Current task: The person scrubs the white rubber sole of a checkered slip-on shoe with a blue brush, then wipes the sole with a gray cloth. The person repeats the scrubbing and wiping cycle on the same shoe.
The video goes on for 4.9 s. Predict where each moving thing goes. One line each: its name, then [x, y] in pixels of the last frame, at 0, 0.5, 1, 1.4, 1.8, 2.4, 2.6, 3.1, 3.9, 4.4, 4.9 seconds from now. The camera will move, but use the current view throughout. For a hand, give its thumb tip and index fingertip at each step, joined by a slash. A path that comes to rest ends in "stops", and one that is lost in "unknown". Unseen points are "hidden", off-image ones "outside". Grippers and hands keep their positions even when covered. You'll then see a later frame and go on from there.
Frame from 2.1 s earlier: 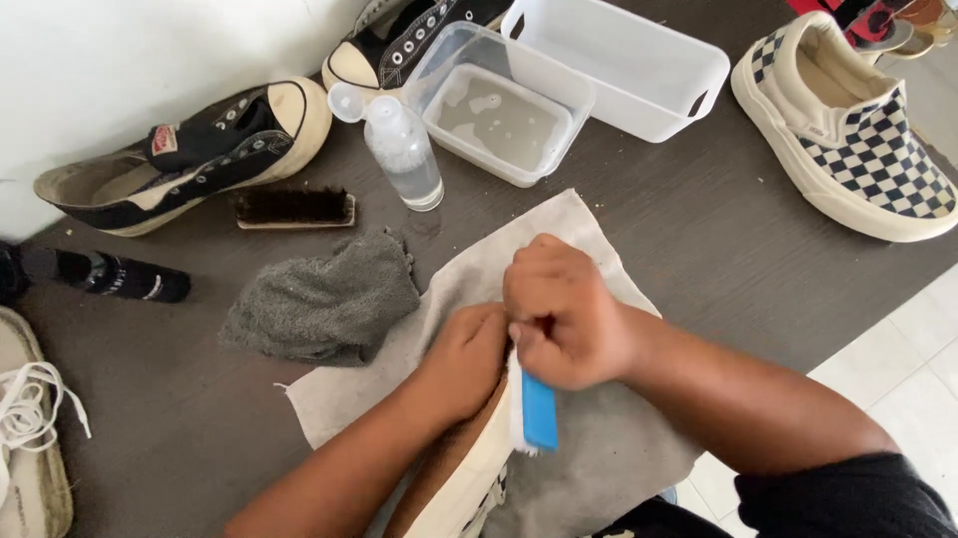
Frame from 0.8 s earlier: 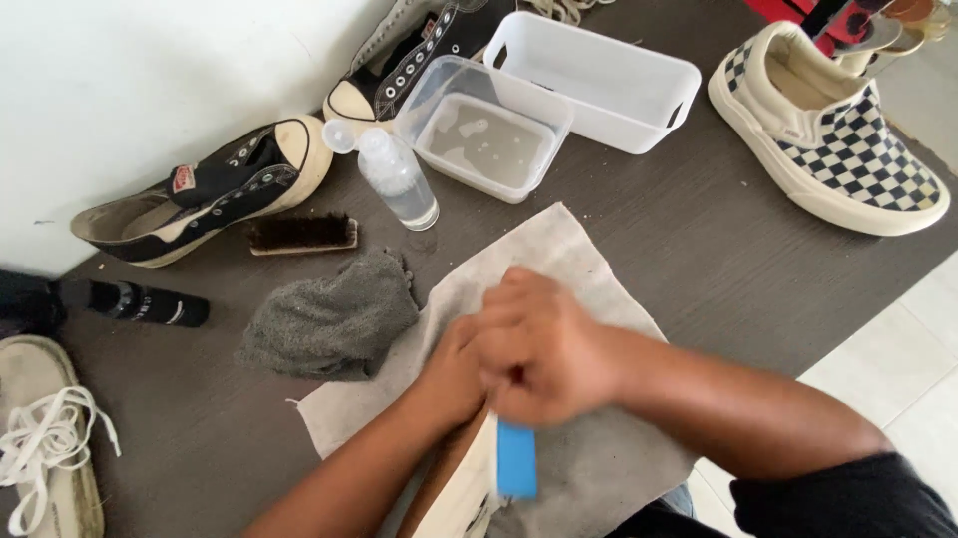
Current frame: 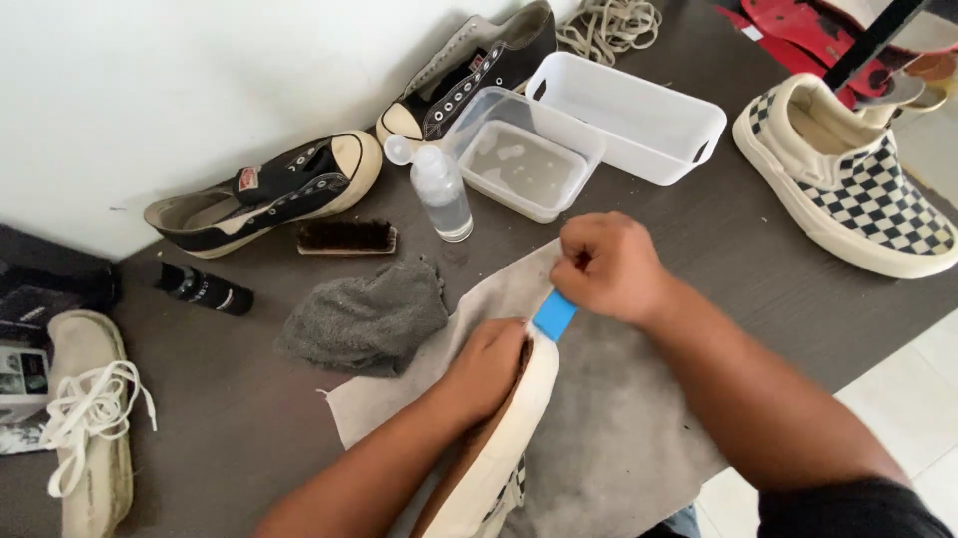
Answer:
checkered slip-on shoe: [486, 456] [482, 473] [481, 469] [480, 470] [482, 462] [478, 468] [476, 466] [483, 469] [479, 474] [483, 459] [479, 460]
blue brush with red handle: [555, 311] [552, 349] [546, 358] [547, 412] [560, 346] [554, 405] [551, 392] [563, 318] [546, 412] [549, 345] [550, 350]
left hand: [524, 328]/[526, 366] [523, 316]/[532, 360] [518, 324]/[533, 355] [512, 329]/[531, 362] [525, 326]/[540, 355] [523, 331]/[535, 347] [519, 325]/[535, 342] [525, 324]/[533, 359] [516, 329]/[530, 356] [525, 328]/[537, 355] [515, 324]/[530, 358]
right hand: [564, 257]/[594, 272] [541, 292]/[569, 302] [534, 302]/[550, 319] [518, 338]/[555, 352] [547, 287]/[570, 301] [534, 345]/[542, 358] [534, 325]/[562, 334] [563, 262]/[590, 277] [523, 346]/[541, 354] [552, 292]/[568, 301] [548, 297]/[556, 309]

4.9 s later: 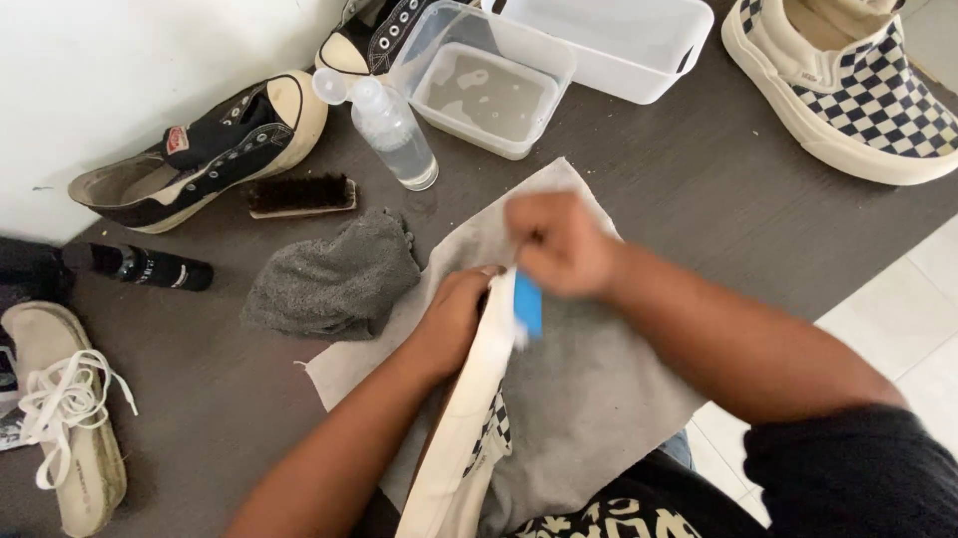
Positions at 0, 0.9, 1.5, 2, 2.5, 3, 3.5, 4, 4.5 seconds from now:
blue brush with red handle: [527, 299] [524, 334] [520, 369] [528, 295] [525, 325] [520, 319] [523, 285] [524, 340] [533, 267]
right hand: [521, 243]/[531, 255] [523, 279]/[525, 280] [499, 308]/[526, 309] [524, 242]/[546, 252] [506, 267]/[528, 272] [502, 260]/[525, 268] [520, 236]/[540, 238] [493, 277]/[506, 286] [530, 216]/[553, 227]

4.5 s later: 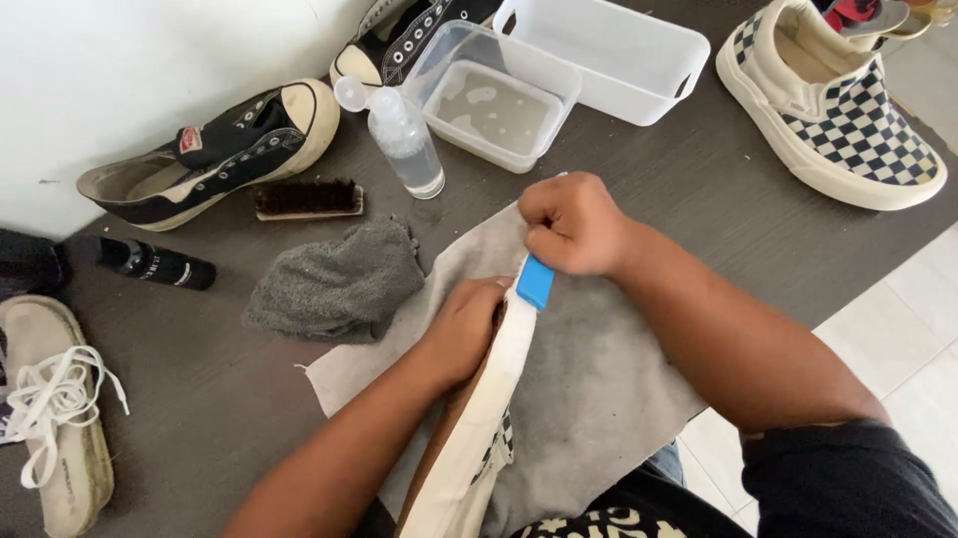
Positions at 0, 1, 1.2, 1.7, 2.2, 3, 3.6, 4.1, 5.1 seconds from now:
checkered slip-on shoe: [469, 424] [456, 433] [462, 430] [461, 436] [474, 423] [436, 451] [438, 461] [433, 479] [440, 450]
blue brush with red handle: [534, 278] [567, 218] [555, 238] [562, 241] [570, 244] stops
dark gray terry cloth: [335, 284] [335, 284] [335, 284] [335, 284] [329, 257] [501, 298] [498, 355] [505, 376] [494, 338]
left hand: [500, 277]/[513, 316] [501, 277]/[524, 298] [495, 255]/[512, 281] [497, 259]/[507, 267] [498, 288]/[511, 280] [528, 285]/[533, 296] [512, 294]/[522, 293] [495, 303]/[513, 287] [504, 286]/[513, 282]
right hand: [536, 227]/[558, 238] [597, 234]/[586, 229] [579, 271]/[572, 258] [352, 321]/[303, 266] [311, 252]/[257, 228] [483, 391]/[470, 270] [446, 390]/[430, 348] [443, 407]/[432, 401] [458, 357]/[450, 347]

